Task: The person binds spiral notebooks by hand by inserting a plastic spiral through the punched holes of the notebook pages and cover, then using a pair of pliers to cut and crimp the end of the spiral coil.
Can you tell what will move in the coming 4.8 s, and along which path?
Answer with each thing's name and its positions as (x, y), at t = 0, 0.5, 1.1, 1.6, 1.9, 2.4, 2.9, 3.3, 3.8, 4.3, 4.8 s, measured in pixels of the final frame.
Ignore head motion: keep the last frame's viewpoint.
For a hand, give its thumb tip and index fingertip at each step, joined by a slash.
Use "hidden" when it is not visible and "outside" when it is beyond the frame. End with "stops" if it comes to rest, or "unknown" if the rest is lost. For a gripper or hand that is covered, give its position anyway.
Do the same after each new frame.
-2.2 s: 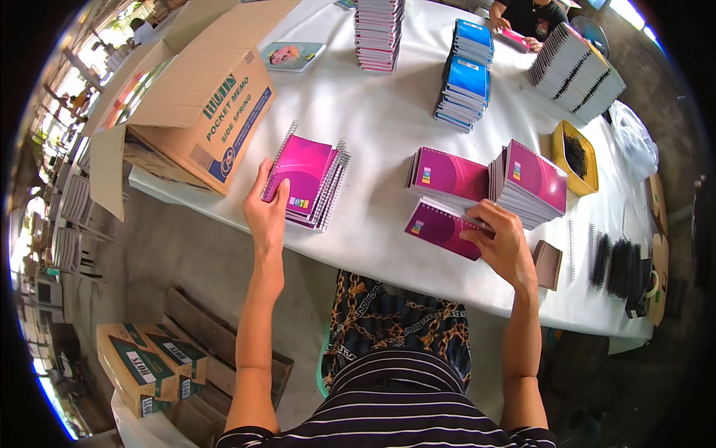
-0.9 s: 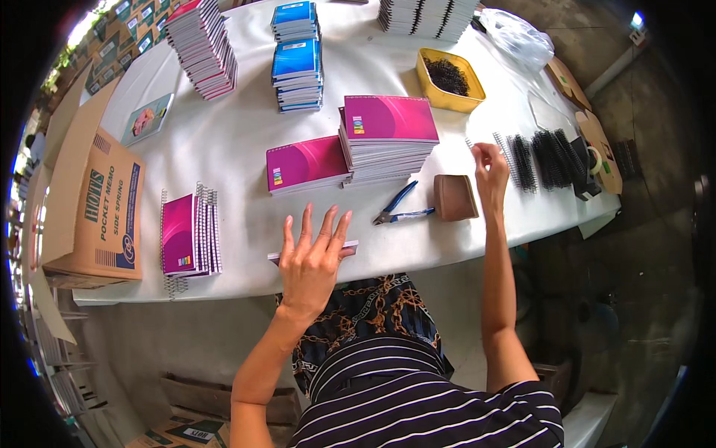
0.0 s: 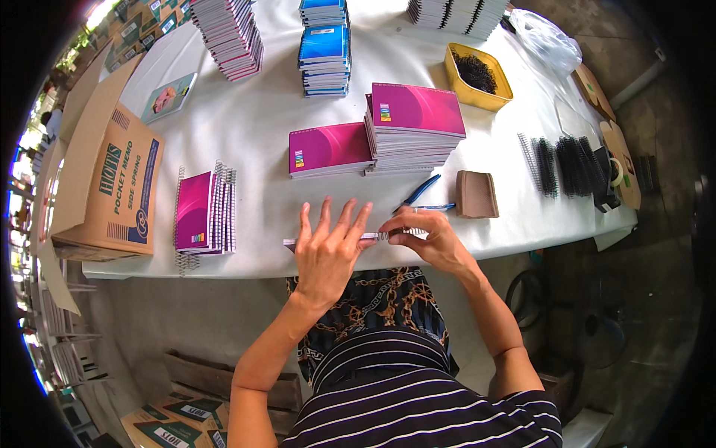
magenta notebook: (330, 241) (331, 246) (330, 251) (318, 237) (330, 238) (310, 241) (327, 234) (339, 235) (340, 236) (337, 223) (309, 215)
blue-handled pliers: (421, 199) (421, 199) (421, 199) (421, 199) (421, 199) (421, 199) hidden hidden hidden (417, 203) (342, 258)
brown leather pad: (477, 194) (477, 194) (441, 224) (384, 226) (369, 222) (359, 225) (352, 216) (352, 214) (379, 212) (482, 187) (482, 187)
black spiral coil: (409, 233) (403, 233) (401, 250) (388, 240) (378, 240) (358, 250) (361, 234) (350, 236) (340, 234) (333, 215) (311, 214)
left hand: (369, 242)/(368, 202) (375, 252)/(383, 214) (348, 264)/(350, 224) (345, 247)/(342, 216) (340, 249)/(338, 221) (333, 256)/(323, 219) (326, 243)/(307, 182) (332, 240)/(306, 183) (324, 242)/(316, 197) (327, 242)/(320, 202) (319, 238)/(297, 201)
right hand: (389, 245)/(384, 233) (387, 247)/(394, 235) (460, 240)/(440, 221) (394, 229)/(381, 222) (390, 224)/(378, 221) (383, 228)/(366, 224) (364, 221)/(355, 218) (364, 218)/(355, 217) (403, 217)/(390, 210) (428, 212)/(417, 189) (350, 274)/(342, 240)

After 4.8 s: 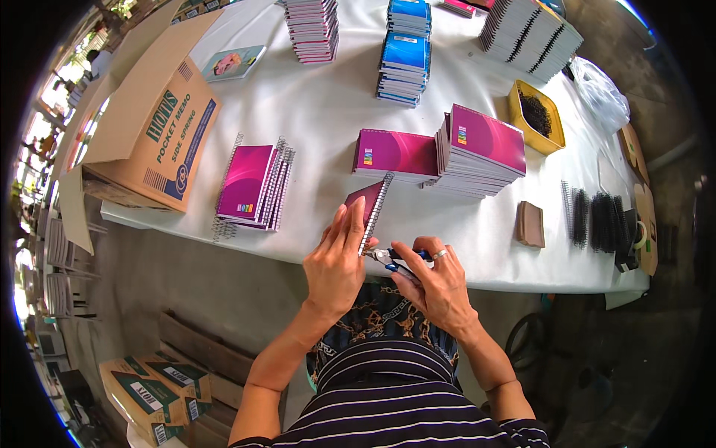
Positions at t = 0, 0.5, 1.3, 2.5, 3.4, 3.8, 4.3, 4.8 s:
magenta notebook: (365, 213) (363, 219) (254, 175) (245, 179) stops
magenta notebook: (396, 152) (396, 152) (396, 152) (390, 149) (391, 150) (390, 154) (392, 153) (371, 224)
blue-handled pliers: (395, 261) (394, 281) (443, 232) stops
black spiral coil: (377, 213) (373, 218) hidden (228, 173) stops
left hand: (371, 237)/(362, 197) (361, 244)/(357, 202) (286, 231)/(272, 175) (347, 208)/(358, 195) (356, 215)/(367, 200) (357, 209)/(368, 197) (356, 206)/(367, 196) (348, 199)/(368, 178)
right hand: (394, 278)/(396, 244) (390, 281)/(388, 280) (399, 178)/(399, 156) (395, 169)/(394, 159) (397, 171)/(395, 164) (393, 177)/(390, 165) (399, 172)/(395, 164) (390, 259)/(384, 223)

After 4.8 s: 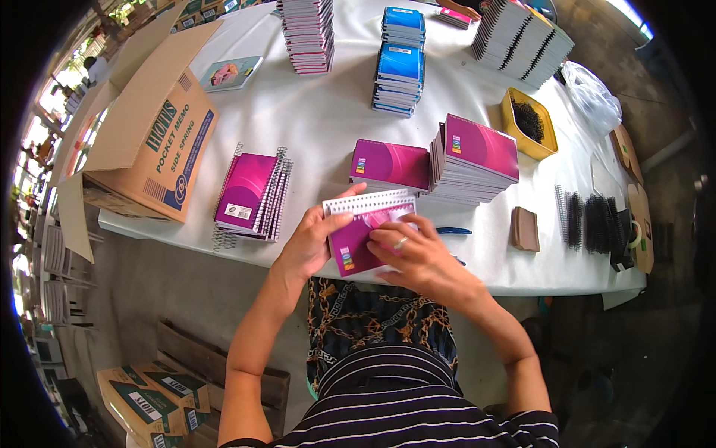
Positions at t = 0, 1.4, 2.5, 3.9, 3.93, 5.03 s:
magenta notebook: (370, 233) (399, 259) (392, 256) (371, 263) (369, 262) (374, 255)
brown leather pad: (525, 228) (525, 228) (525, 228) (497, 240) (474, 249) (397, 245)
black spiral coil: hidden hidden (461, 255) (440, 277) (435, 275) (426, 264)
left hand: (347, 209)/(366, 187) (416, 269)/(423, 227) (413, 264)/(424, 227) (382, 276)/(405, 229) (382, 275)/(406, 227) (372, 264)/(384, 202)
right hand: (389, 267)/(383, 232) (423, 265)/(429, 246) (438, 261)/(437, 248) (498, 270)/(476, 231) (487, 281)/(455, 240) (412, 255)/(393, 240)

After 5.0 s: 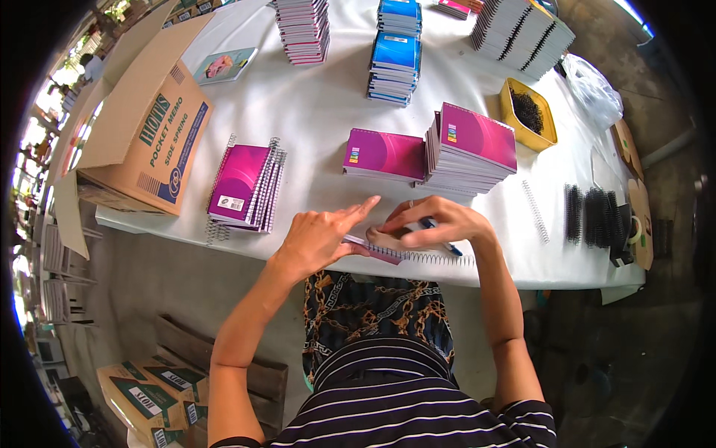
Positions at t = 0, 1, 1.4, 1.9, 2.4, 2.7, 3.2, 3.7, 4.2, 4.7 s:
magenta notebook: (367, 248) (370, 244) (373, 247) (343, 218) (358, 210) (358, 216) (257, 193) (232, 188) stops
magenta notebook: (385, 152) (385, 152) (385, 152) (385, 152) (385, 152) (385, 152) (385, 152) (385, 152) (385, 152) (360, 227)
blue-handled pliers: (441, 237) (441, 237) (441, 237) (441, 217) (375, 261) (380, 276) (436, 222) stops
brown leather pad: (390, 237) (386, 228) (452, 225) (497, 222) stops
black spiral coil: (421, 256) (385, 243) (384, 243) (352, 211) (368, 213) (370, 217) (271, 188) (236, 183) (215, 180) (215, 180)
left hand: (366, 257)/(377, 193) (359, 249)/(337, 184) (348, 254)/(361, 218) (347, 242)/(335, 198) (361, 242)/(349, 203) (355, 245)/(350, 206) (213, 215)/(225, 150) (222, 172)/(232, 158) (207, 167)/(191, 141) (335, 212)/(355, 206)
right hand: (406, 247)/(386, 232) (387, 234)/(372, 221) (455, 242)/(453, 217) (439, 229)/(436, 207) (374, 270)/(375, 247) (374, 274)/(371, 273) (334, 216)/(345, 148) (270, 184)/(267, 162) (360, 175)/(361, 141) (353, 260)/(350, 229)

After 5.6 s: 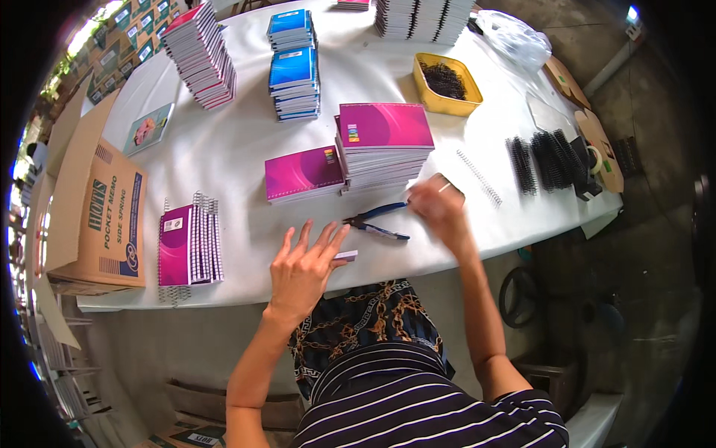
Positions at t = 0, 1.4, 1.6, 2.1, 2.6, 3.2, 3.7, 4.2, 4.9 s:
magenta notebook: (317, 261) (317, 261) (320, 272) (309, 268) (308, 254) (310, 250) (318, 245) (322, 243) (290, 240)
brown leather pad: (446, 192) (446, 192) (432, 199) (359, 249) (365, 231) (345, 224) (334, 229) (319, 227) (455, 200)
black spiral coil: (479, 177) (370, 246) (378, 258) (378, 264) (370, 255) (349, 252) (342, 246) (326, 243) (298, 238)
left hand: (343, 263)/(344, 227) (359, 264)/(363, 232) (353, 280)/(360, 256) (339, 277)/(337, 228) (334, 263)/(326, 219) (319, 252)/(310, 201) (312, 252)/(284, 196) (312, 251)/(286, 198) (305, 265)/(285, 226)
right hand: (414, 205)/(413, 193) (372, 267)/(374, 250) (421, 228)/(427, 205) (387, 256)/(369, 248) (385, 238)/(362, 234) (363, 228)/(350, 226) (353, 227)/(341, 228) (335, 229)/(330, 224) (379, 223)/(378, 199)

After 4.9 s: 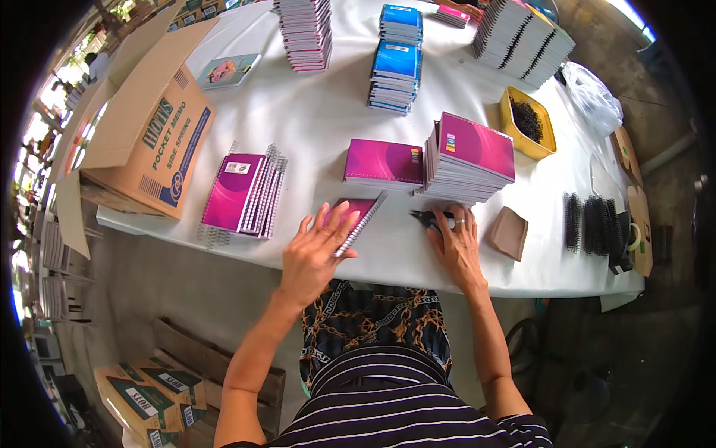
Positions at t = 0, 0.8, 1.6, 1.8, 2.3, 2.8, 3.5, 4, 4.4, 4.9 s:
magenta notebook: (351, 224) (341, 227) (233, 188) stops
magenta notebook: (385, 161) (385, 161) (380, 168) (378, 178) (376, 244) (369, 241) (374, 244) (368, 237) stops
blue-handled pliers: (434, 220) (381, 273) (445, 228) stops
black spiral coil: (361, 224) (355, 227) (217, 182) stops
black spiral coil: hidden hidden hidden hidden hidden hidden (559, 205) (437, 238) (433, 242) (447, 250)
left hand: (357, 252)/(350, 209) (346, 251)/(345, 212) (351, 258)/(331, 208) (399, 255)/(375, 206) (366, 251)/(361, 202) (404, 251)/(403, 215) (403, 253)/(407, 216) (404, 249)/(410, 211) (404, 247)/(413, 211) (405, 254)/(413, 226)
right hand: (432, 233)/(437, 210) (385, 271)/(374, 265) (383, 190)/(379, 172) (384, 198)/(390, 184) (384, 253)/(395, 240) (436, 238)/(442, 226) (564, 203)/(564, 186) (425, 246)/(426, 232) (425, 247)/(430, 233) (411, 261)/(417, 238)

